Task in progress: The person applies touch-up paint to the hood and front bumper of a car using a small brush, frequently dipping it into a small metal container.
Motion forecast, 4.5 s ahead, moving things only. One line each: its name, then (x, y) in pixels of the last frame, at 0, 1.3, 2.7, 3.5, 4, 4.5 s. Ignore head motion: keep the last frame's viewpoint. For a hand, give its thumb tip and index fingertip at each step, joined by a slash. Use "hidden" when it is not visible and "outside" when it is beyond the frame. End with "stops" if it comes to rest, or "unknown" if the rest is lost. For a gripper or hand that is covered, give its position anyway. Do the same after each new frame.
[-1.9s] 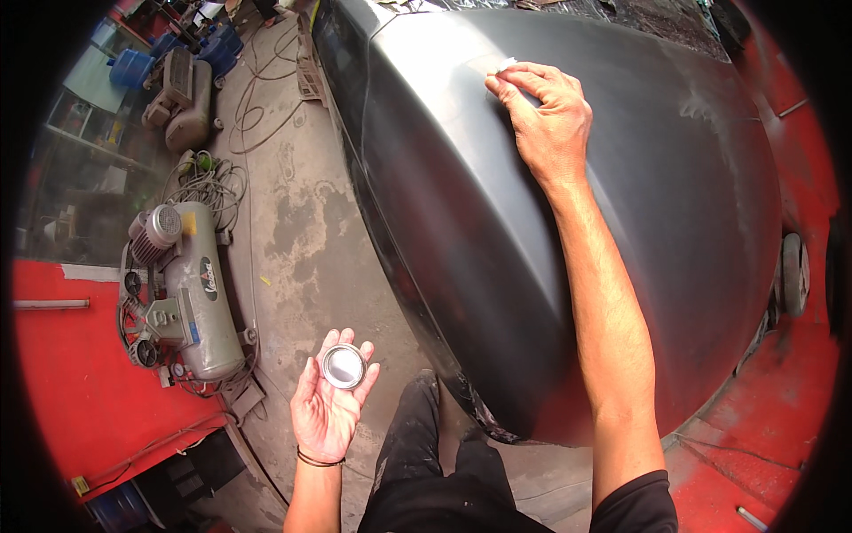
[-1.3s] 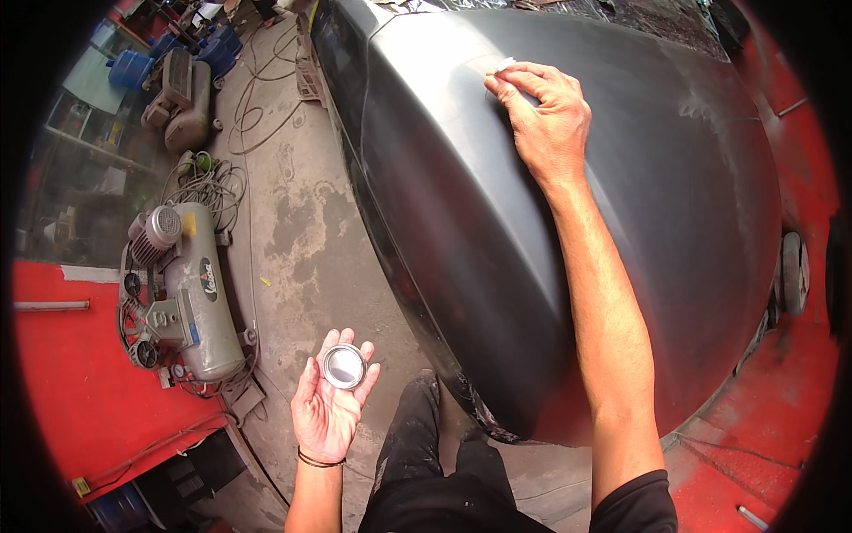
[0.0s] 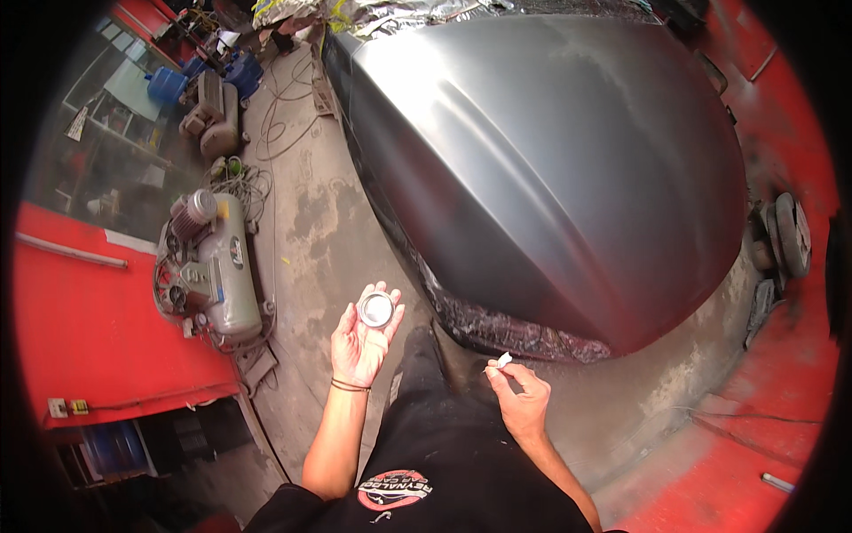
small round metal paint container: (375, 309) (421, 430) (407, 338) (419, 317) (421, 318) (409, 346)
small thin touch-up brush with white wad: (499, 362) (500, 435) (415, 313) (429, 290) (432, 296) (466, 268)
left hand: (349, 302)/(370, 285) (397, 420)/(421, 406) (376, 348)/(387, 317) (388, 324)/(401, 295) (391, 321)/(403, 295) (381, 352)/(392, 325)
right hand: (490, 372)/(495, 367) (490, 443)/(495, 438) (419, 326)/(413, 318) (432, 300)/(427, 293) (435, 308)/(428, 301) (462, 280)/(463, 276)

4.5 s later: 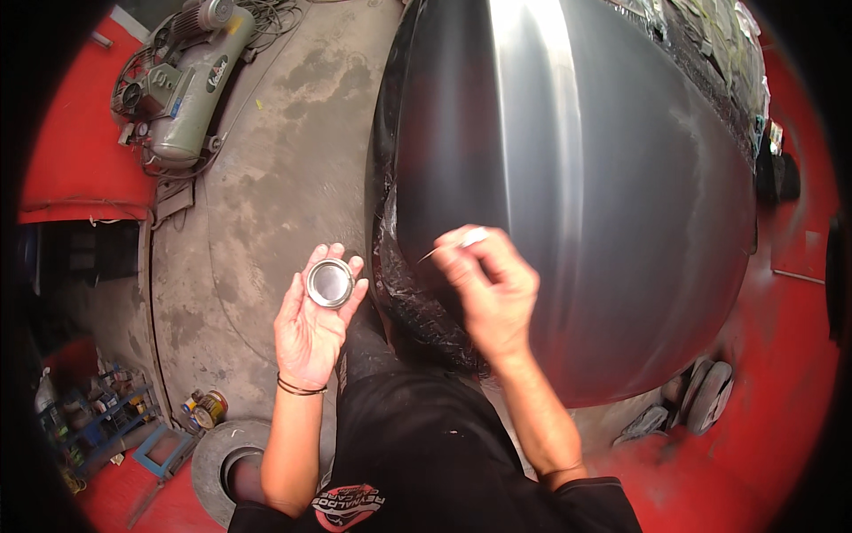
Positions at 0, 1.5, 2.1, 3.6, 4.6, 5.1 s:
small round metal paint container: (329, 282) hidden hidden (311, 295) (376, 310) (399, 318)
small thin touch-up brush with white wad: (455, 244) (534, 85) (536, 84) (551, 136) (443, 308) (426, 307)
right hand: (441, 254)/(445, 250) (528, 91)/(531, 90) (527, 89)/(532, 89) (536, 145)/(540, 140) (443, 324)/(445, 310) (432, 318)/(437, 309)

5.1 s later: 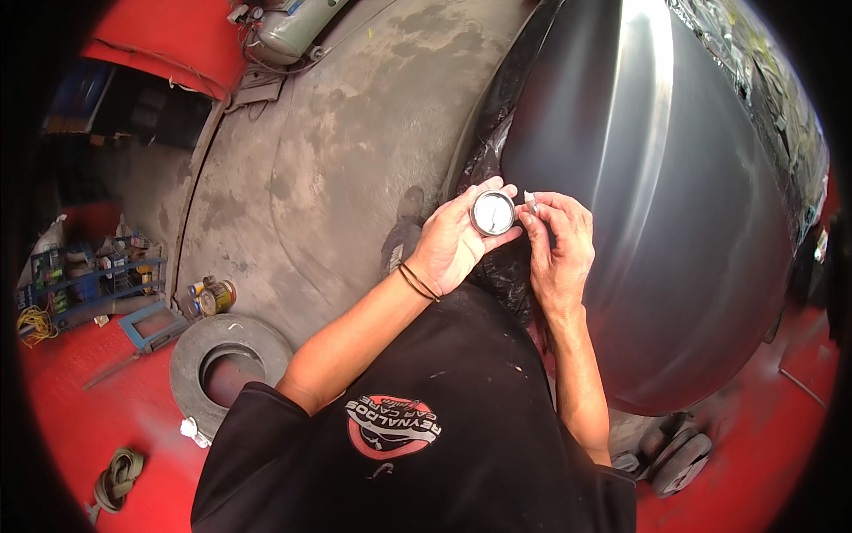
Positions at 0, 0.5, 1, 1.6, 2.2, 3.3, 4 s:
small round metal paint container: (493, 213) (493, 208) (489, 208) (460, 211) (449, 210) hidden (450, 205)
small thin touch-up brush with white wad: (526, 205) (522, 197) (593, 184) (656, 91) (648, 86) stops
left hand: (473, 185)/(500, 179) (470, 182)/(501, 175) (468, 181)/(497, 178) (435, 184)/(466, 178) (422, 185)/(454, 179) unknown
right hand: (527, 217)/(534, 209) (521, 211)/(529, 204) (582, 196)/(584, 190) (648, 93)/(650, 95) (637, 90)/(638, 90) stops

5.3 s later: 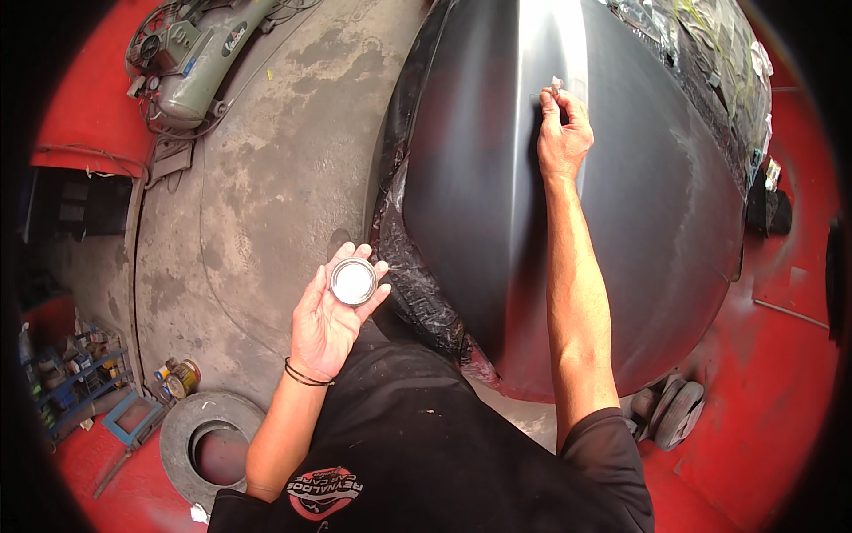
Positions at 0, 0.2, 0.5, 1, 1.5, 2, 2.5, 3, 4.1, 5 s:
small round metal paint container: (353, 282) (353, 283) (364, 281) (385, 278) (395, 314) (383, 392) (411, 420) (408, 431) (408, 414) (451, 393)
small thin touch-up brush with white wad: (554, 87) (555, 86) (595, 113) (557, 265) (468, 338) (440, 400) (462, 443) (430, 432) (445, 413) (485, 388)
right hand: (544, 96)/(544, 95) (544, 96)/(545, 95) (582, 119)/(584, 114) (546, 269)/(545, 260) (464, 348)/(469, 335) (431, 411)/(437, 399) (455, 449)/(462, 441) (432, 438)/(438, 436) (440, 425)/(438, 416) (479, 402)/(481, 394)

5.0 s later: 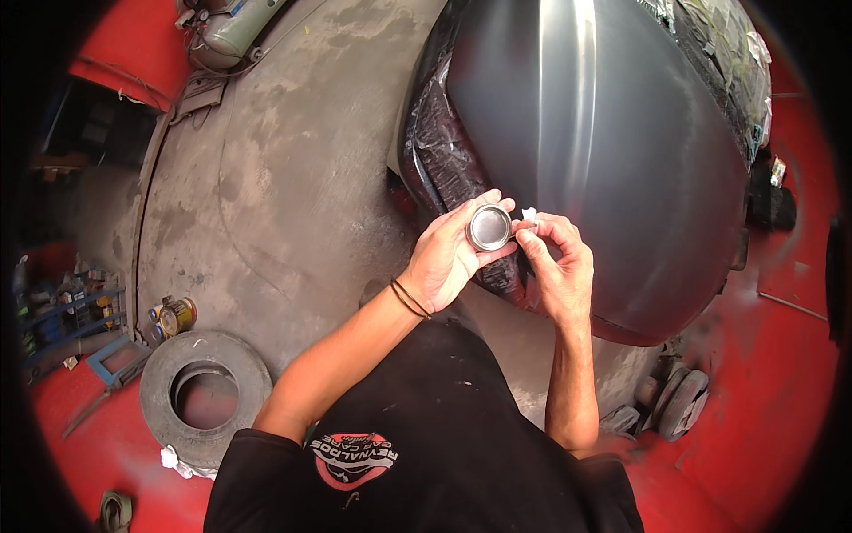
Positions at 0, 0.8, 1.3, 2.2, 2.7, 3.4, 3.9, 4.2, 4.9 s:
small round metal paint container: (490, 228) (486, 229) (492, 224) (503, 221) (500, 228) (484, 236) (486, 232) (482, 227) (446, 246)
small thin touch-up brush with white wad: (526, 220) (512, 215) (529, 212) (552, 200) (540, 215) (525, 221) (538, 215) (568, 196) (598, 119)
left hand: (470, 198)/(498, 192) (463, 201)/(493, 194) (472, 196)/(500, 192) (485, 190)/(510, 190) (480, 200)/(507, 193) (460, 207)/(492, 200) (462, 203)/(492, 197) (462, 199)/(488, 195) (420, 219)/(449, 211)
right hand: (520, 236)/(521, 230) (509, 232)/(518, 226) (521, 228)/(523, 222) (543, 215)/(546, 212) (530, 228)/(531, 229) (511, 234)/(519, 230) (525, 228)/(525, 224) (559, 205)/(555, 202) (587, 124)/(590, 122)

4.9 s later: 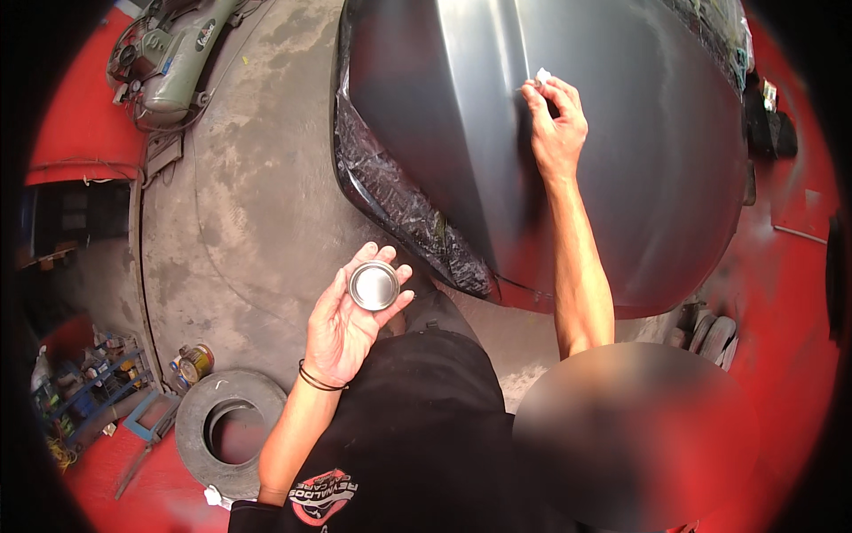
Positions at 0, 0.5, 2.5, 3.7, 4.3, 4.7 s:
small round metal paint container: (374, 286) (370, 288) (367, 284) (365, 346) (417, 358) (427, 354)
small thin touch-up brush with white wad: (539, 80) (527, 77) (530, 79) (485, 339) (501, 371) (530, 341)
left hand: (337, 267)/(372, 245) (333, 270)/(366, 246) (328, 268)/(363, 242) (337, 331)/(371, 311) (399, 345)/(420, 328) (406, 350)/(423, 330)
right hand: (527, 90)/(531, 86) (514, 88)/(520, 85) (518, 90)/(523, 85) (476, 343)/(479, 336) (489, 377)/(493, 370) (520, 352)/(518, 344)

